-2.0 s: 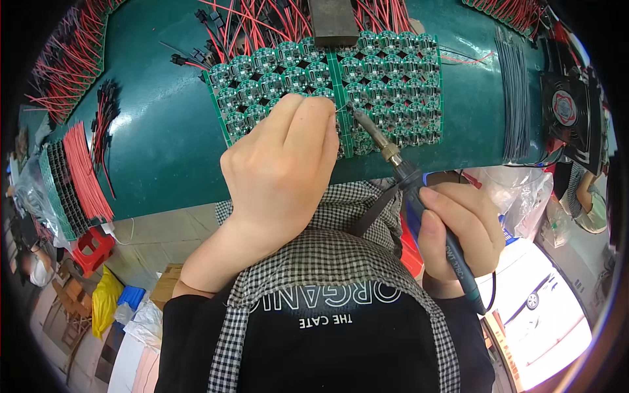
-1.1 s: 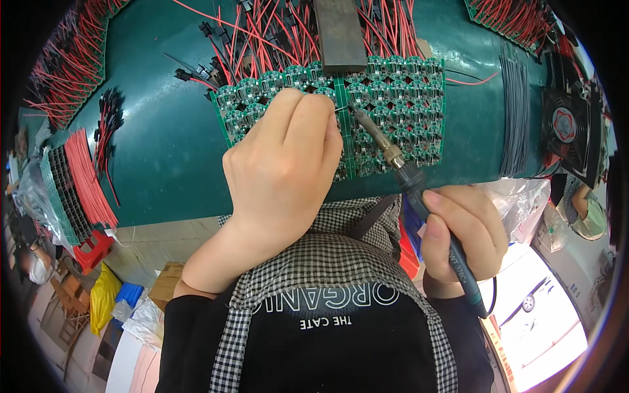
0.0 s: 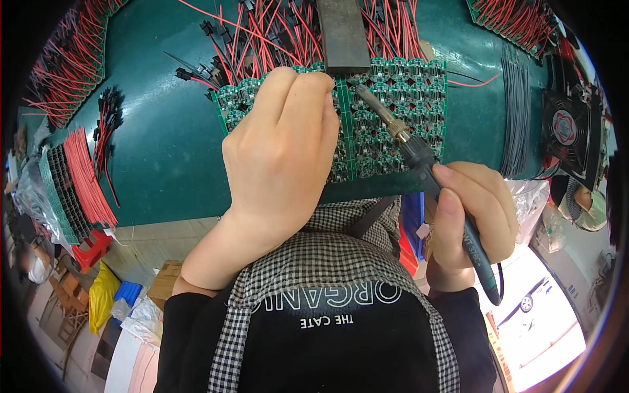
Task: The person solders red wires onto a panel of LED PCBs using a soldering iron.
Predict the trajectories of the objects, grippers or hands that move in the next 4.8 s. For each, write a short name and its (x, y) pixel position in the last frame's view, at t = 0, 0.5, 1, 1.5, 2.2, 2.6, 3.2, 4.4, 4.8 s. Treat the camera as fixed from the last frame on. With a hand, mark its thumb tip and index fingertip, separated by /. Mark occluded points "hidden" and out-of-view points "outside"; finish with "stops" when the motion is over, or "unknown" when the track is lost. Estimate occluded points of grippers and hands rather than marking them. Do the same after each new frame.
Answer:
soldering iron: (421, 162) (406, 160) (421, 192) (400, 187) (443, 193) (422, 175) (458, 169) (444, 160) (440, 148)
thin solder wire: (337, 88) (343, 80) (331, 100) (326, 104) (340, 91) (329, 91) (357, 101) (356, 84) (361, 85)
left hand: (321, 103)/(323, 87) (325, 95)/(324, 95) (313, 118)/(312, 109) (306, 118)/(308, 108) (319, 104)/(326, 92) (306, 114)/(310, 100) (334, 117)/(338, 107) (336, 101)/(337, 91) (340, 102)/(342, 92)
right hand: (434, 183)/(445, 170) (410, 189)/(422, 171) (439, 225)/(443, 204) (397, 220)/(408, 202) (458, 224)/(463, 200) (439, 202)/(447, 182) (483, 196)/(480, 175) (456, 188)/(465, 169) (456, 174)/(466, 158)

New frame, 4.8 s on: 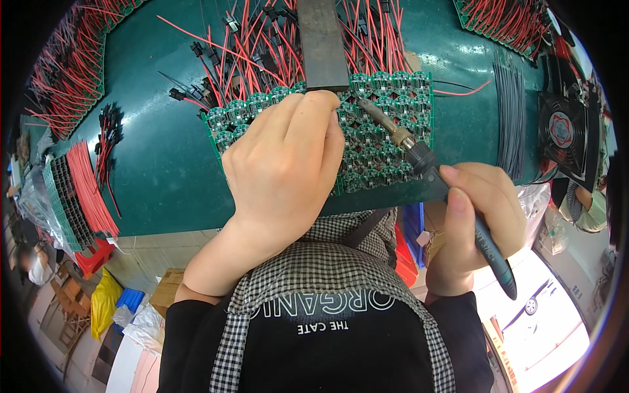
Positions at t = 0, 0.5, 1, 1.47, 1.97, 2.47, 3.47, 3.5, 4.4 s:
soldering iron: (424, 162) (444, 168) (410, 171) (393, 180) (391, 179) (447, 187) (454, 173) (460, 181) (412, 193)
thin solder wire: (345, 101) (341, 102) (340, 99) (342, 94) (325, 104) (335, 123) (335, 129) (336, 130) (347, 121)
left hand: (325, 119)/(325, 110) (322, 121)/(321, 109) (325, 118)/(322, 109) (324, 113)/(325, 106) (309, 118)/(308, 111) (317, 138)/(319, 129) (318, 141)/(318, 136) (319, 142)/(319, 138) (326, 138)/(325, 139)
right hand: (441, 187)/(450, 171) (462, 198)/(468, 177) (421, 201)/(430, 181) (391, 209)/(399, 198) (387, 211)/(397, 194) (468, 216)/(469, 195) (479, 200)/(475, 181) (490, 208)/(482, 190) (415, 219)/(424, 206)

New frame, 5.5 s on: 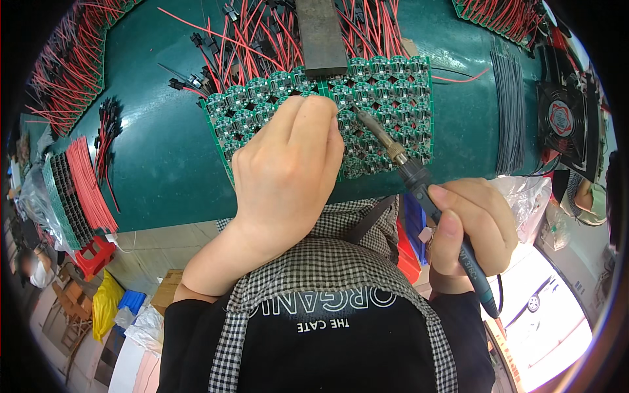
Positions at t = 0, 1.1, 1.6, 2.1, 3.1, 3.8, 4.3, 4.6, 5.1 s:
soldering iron: (416, 179) (395, 184) (431, 178) (431, 139) (427, 200) (418, 195) (417, 202) (414, 203) (403, 204)
thin solder wire: (344, 110) (340, 109) (333, 114) (330, 115) (348, 133) (353, 125) (349, 131) (349, 131) (351, 126)
left hand: (327, 123)/(325, 120) (322, 124)/(320, 118) (314, 127)/(316, 120) (312, 127)/(315, 121) (328, 148)/(331, 144) (336, 142)/(333, 143) (329, 145)/(332, 137) (330, 146)/(333, 137) (330, 140)/(332, 140)
right hand: (432, 207)/(437, 190) (396, 214)/(406, 202) (449, 211)/(457, 192) (464, 157)/(462, 152) (449, 224)/(449, 211) (425, 222)/(434, 204) (430, 232)/(437, 213) (428, 230)/(435, 213) (408, 227)/(417, 218)

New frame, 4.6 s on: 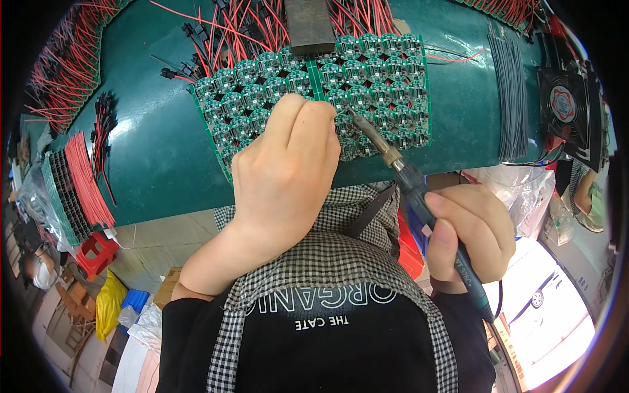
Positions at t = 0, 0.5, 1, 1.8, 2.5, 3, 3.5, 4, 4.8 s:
soldering iron: (411, 185) (400, 186) (396, 186) (425, 203) (408, 200) (414, 209) (396, 208) (430, 221) (410, 218)
thin solder wire: (341, 113) (342, 108) (335, 117) (343, 139) (350, 132) (347, 136) (351, 136) (347, 150) (356, 153)
left hand: (322, 130)/(324, 119) (322, 124)/(323, 123) (319, 129)/(319, 124) (325, 154)/(323, 155) (329, 146)/(329, 149) (328, 150)/(329, 145) (331, 148)/(331, 153) (327, 163)/(332, 156) (335, 163)/(343, 158)
right hand: (427, 214)/(433, 195) (406, 212)/(415, 200) (400, 213)/(409, 204) (444, 232)/(446, 214) (415, 229)/(421, 217) (430, 239)/(433, 220) (403, 236)/(409, 224) (451, 251)/(450, 234) (416, 243)/(421, 232)

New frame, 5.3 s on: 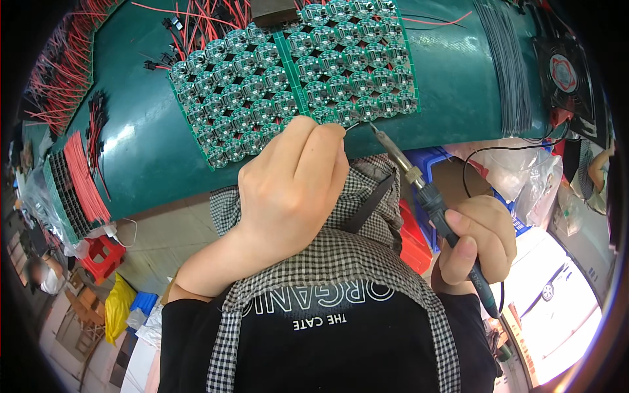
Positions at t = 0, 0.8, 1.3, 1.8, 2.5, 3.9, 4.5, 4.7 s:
soldering iron: (430, 199) (411, 193) (420, 196) (421, 204) (408, 193) (438, 180) (421, 164) (415, 166)
thin solder wire: (352, 127) (352, 122) (351, 122) (347, 125) (345, 126) (330, 104) (339, 102) (341, 100)
left hand: (332, 144)/(336, 135) (335, 143)/(336, 134) (328, 145)/(334, 135) (327, 144)/(330, 135) (326, 142)/(330, 133) (310, 116)/(313, 107) (317, 119)/(318, 112) (322, 120)/(323, 111)
right hand: (447, 236)/(451, 215) (417, 223)/(424, 210) (436, 226)/(438, 207) (428, 234)/(435, 215) (423, 226)/(425, 209) (456, 213)/(461, 192) (437, 191)/(447, 173) (424, 198)/(433, 180)

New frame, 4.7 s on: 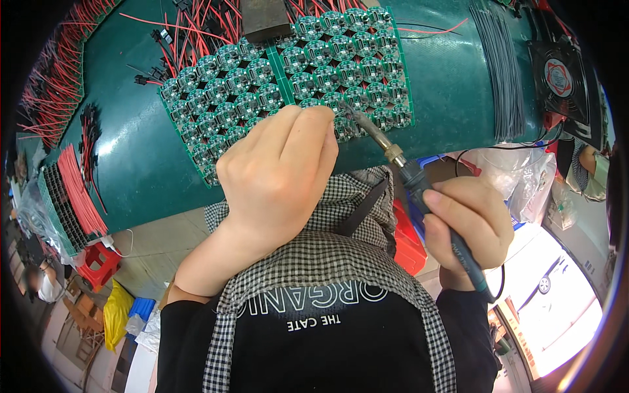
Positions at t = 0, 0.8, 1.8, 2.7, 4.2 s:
soldering iron: (414, 180) (405, 186) (412, 180) (421, 155) (400, 164)
thin solder wire: (340, 112) (340, 116) (325, 114) hidden (329, 91)
left hand: (322, 132)/(323, 124) (319, 131)/(321, 126) (305, 128)/(308, 119) unknown
right hand: (422, 210)/(431, 195) (411, 218)/(420, 203) (421, 213)/(428, 194) (439, 187)/(447, 163) (409, 199)/(418, 177)

